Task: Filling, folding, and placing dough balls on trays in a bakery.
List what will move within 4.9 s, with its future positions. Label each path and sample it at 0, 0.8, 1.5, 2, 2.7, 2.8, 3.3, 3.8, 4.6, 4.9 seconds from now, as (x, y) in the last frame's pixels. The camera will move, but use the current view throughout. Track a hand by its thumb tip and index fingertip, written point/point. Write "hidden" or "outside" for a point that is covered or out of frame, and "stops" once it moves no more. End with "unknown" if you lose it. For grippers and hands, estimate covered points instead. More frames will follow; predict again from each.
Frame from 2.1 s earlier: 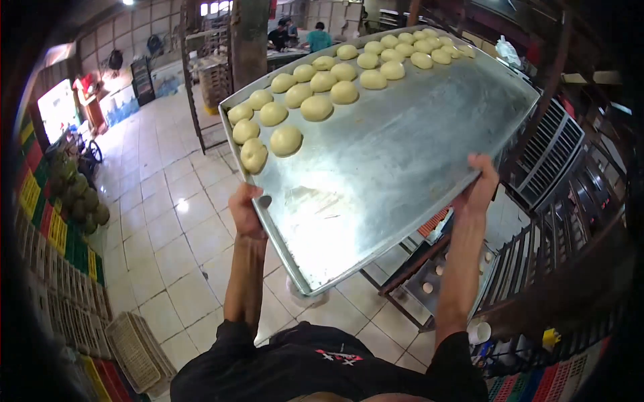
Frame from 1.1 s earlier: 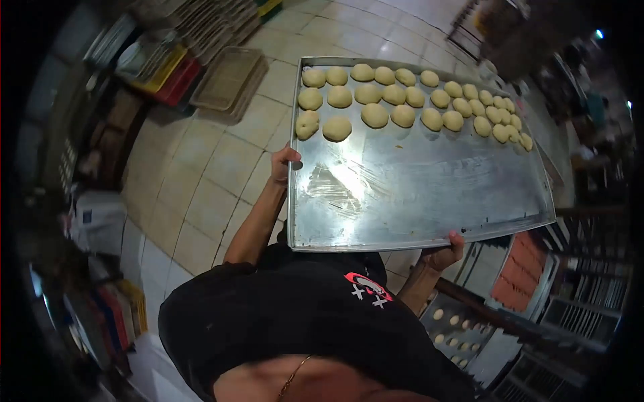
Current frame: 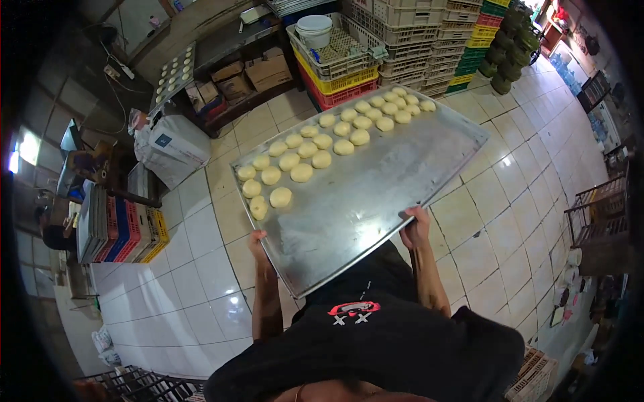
metal baking tray with closely packed dough balls: (350, 181) (308, 85) (317, 83) (327, 80) (327, 80) (327, 80) (327, 80) hidden hidden hidden
left hand: (260, 232)/(270, 227) (238, 130)/(244, 130) (263, 101)/(270, 101) (257, 101)/(248, 97) (314, 104)/(320, 95) (337, 120)/(342, 119) (363, 171)/(358, 168) (483, 187)/(480, 188) (509, 221)/(508, 219) (538, 254)/(536, 255)
right hand: (409, 207)/(412, 209) (343, 96)/(343, 100) (344, 97)/(351, 102) (365, 152)/(370, 157) (337, 226)/(339, 229) (359, 238)/(360, 240) (413, 268)/(411, 268) (484, 253)/(482, 254) (549, 294)/(548, 292) (552, 311)/(550, 310)

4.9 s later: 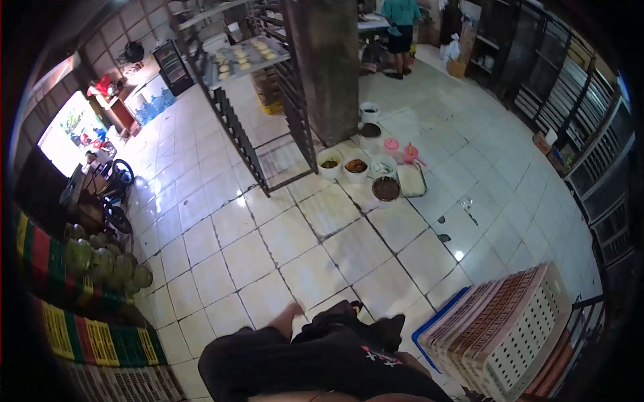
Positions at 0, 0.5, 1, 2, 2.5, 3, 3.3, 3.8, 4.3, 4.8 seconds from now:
small cut piece of dough: hidden hidden hidden hidden hidden (337, 25) (337, 25) (335, 28) (344, 41) (397, 50)
left hand: (303, 315)/(306, 314) (382, 190)/(381, 191) (382, 206)/(380, 207) (417, 147)/(416, 151) (383, 89)/(382, 92) (370, 85)/(368, 86) (378, 79)/(377, 81) (372, 60)/(372, 63) (387, 55)/(386, 58) (395, 53)/(392, 57)
right hand: (391, 356)/(388, 353) (455, 250)/(452, 243) (481, 174)/(477, 173) (429, 63)/(428, 64) (388, 50)/(386, 51) (344, 32)/(345, 31) (339, 28)/(341, 26) (336, 31)/(338, 32) (343, 43)/(344, 44) (394, 49)/(395, 52)

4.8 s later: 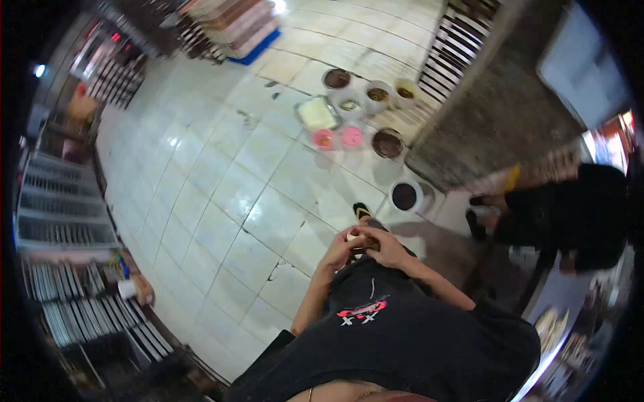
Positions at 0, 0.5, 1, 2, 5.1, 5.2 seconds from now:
small cut piece of dough: (354, 238) (285, 144) (213, 109) (241, 2) hidden hidden
left hand: (361, 234)/(365, 224) (292, 144)/(292, 142) (217, 109)/(219, 108) (244, 3)/(246, 3) outside outside
right hand: (367, 252)/(361, 230) (296, 143)/(291, 139) (250, 66)/(257, 71) outside outside outside

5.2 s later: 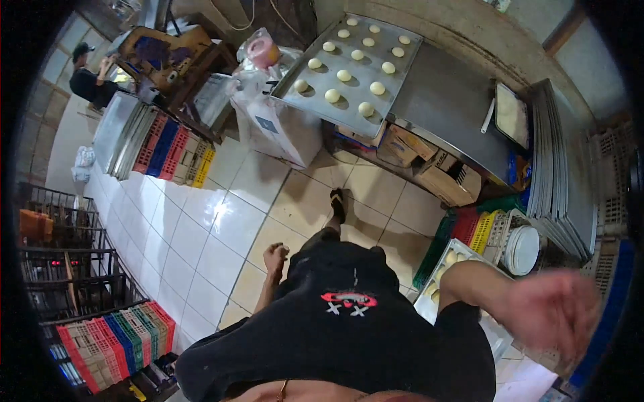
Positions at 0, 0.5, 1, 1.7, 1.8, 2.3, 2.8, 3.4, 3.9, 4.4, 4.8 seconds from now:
small cut piece of dough: hidden hidden (316, 163) (355, 113) (357, 111) (350, 97) (337, 115) (341, 125) (341, 120) (366, 99) (348, 115)
left hand: (282, 246)/(283, 244) (300, 139)/(300, 138) (313, 159)/(311, 159) (345, 116)/(342, 113) (352, 110)/(350, 107) (354, 94)/(347, 92) (339, 113)/(333, 110) (344, 125)/(337, 121) (343, 119)/(336, 116) (369, 100)/(354, 91) (352, 114)/(339, 109)
right hand: (560, 360)/(571, 352) (338, 97)/(341, 97) (330, 104)/(332, 104) (360, 101)/(354, 98) (362, 99)/(358, 97) (367, 77)/(368, 77) (369, 66)/(372, 70) (343, 75)/(345, 76) (346, 81)/(340, 78) (371, 90)/(369, 90) (375, 61)/(377, 63)

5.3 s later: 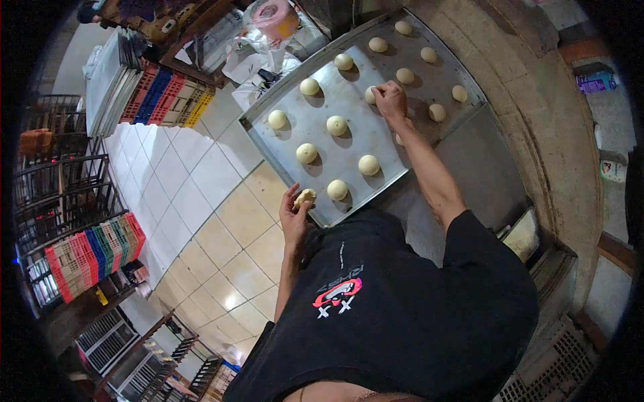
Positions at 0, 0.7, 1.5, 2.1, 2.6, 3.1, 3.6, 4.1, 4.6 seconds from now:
small cut piece of dough: (305, 198) (340, 180) (318, 188) (316, 195) (327, 183) (346, 177) (335, 189) (327, 192) (339, 180)
left hand: (309, 201)/(299, 185) (345, 183)/(334, 158) (321, 193)/(312, 173) (319, 199)/(310, 182) (330, 188)/(321, 168) (342, 183)/(340, 158) (331, 196)/(329, 174) (326, 200)/(320, 178) (338, 187)/(331, 161)
right hand: (375, 89)/(377, 89) (346, 182)/(347, 176) (408, 98)/(408, 105) (404, 72)/(408, 71) (397, 93)/(396, 85) (376, 160)/(378, 158) (437, 60)/(438, 60) (426, 55)/(428, 54) (386, 100)/(387, 98)

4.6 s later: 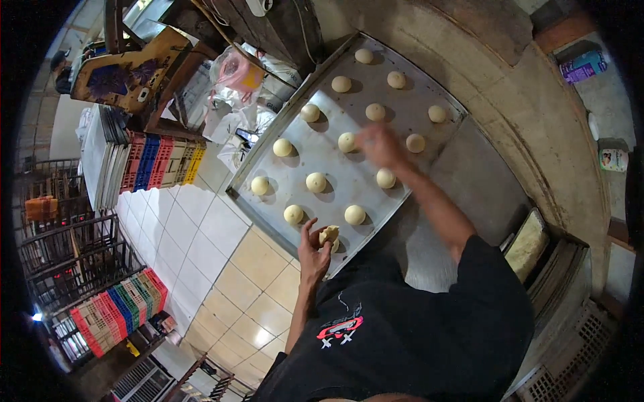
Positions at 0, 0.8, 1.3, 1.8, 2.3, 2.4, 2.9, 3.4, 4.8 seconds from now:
small cut piece of dough: (328, 235) (325, 235) (324, 220) (315, 233) (311, 228) (310, 230) (315, 227) (312, 225) (297, 234)
left hand: (328, 242)/(317, 219) (326, 240)/(312, 217) (327, 224)/(307, 204) (317, 237)/(301, 221) (313, 233)/(297, 219) (312, 234)/(296, 219) (316, 231)/(300, 217) (309, 230)/(297, 216) (292, 239)/(281, 229)
right hand: (360, 145)/(361, 142) (367, 133)/(369, 129) (338, 192)/(341, 190) (382, 71)/(382, 70) (368, 50)/(371, 50) (369, 51)/(373, 52) (348, 114)/(344, 106) (338, 194)/(340, 193) (306, 219)/(305, 215)

